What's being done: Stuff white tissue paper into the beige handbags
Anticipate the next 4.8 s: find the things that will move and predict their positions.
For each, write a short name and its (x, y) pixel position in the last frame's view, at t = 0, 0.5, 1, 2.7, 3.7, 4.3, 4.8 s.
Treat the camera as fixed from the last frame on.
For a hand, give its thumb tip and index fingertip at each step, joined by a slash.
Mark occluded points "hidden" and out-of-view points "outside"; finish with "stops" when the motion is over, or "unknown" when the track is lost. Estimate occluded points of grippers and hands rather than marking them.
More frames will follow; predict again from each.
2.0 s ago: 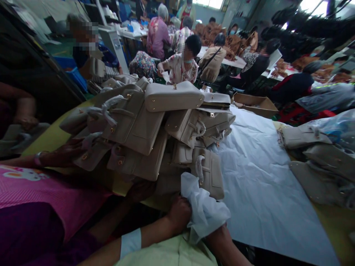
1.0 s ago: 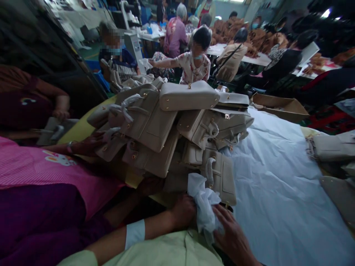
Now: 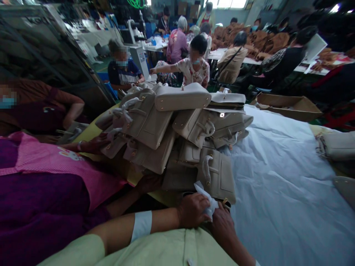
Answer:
beige handbag: (217, 213) (217, 225) (216, 224) (209, 214) (205, 212) stops
left hand: (211, 224)/(209, 207) (212, 232)/(214, 219) unknown
right hand: (207, 218)/(208, 218) (218, 204)/(210, 200) (216, 198)/(211, 197) (219, 216)/(208, 210) (208, 211)/(202, 212) (210, 219)/(203, 217) (211, 230)/(204, 214)

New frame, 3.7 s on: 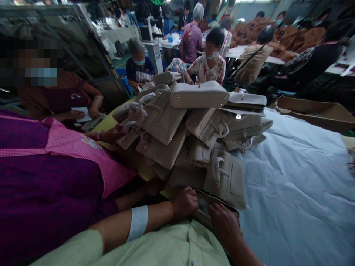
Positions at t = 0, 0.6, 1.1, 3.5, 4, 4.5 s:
beige handbag: (211, 213) (210, 212) (209, 213) hidden hidden (196, 210)
large white tissue paper sheet: (297, 185) (297, 185) (297, 185) (285, 190) (291, 196) (288, 193)
right hand: (215, 213)/(208, 213) (216, 221)/(208, 217) (216, 231)/(209, 215) outside outside outside

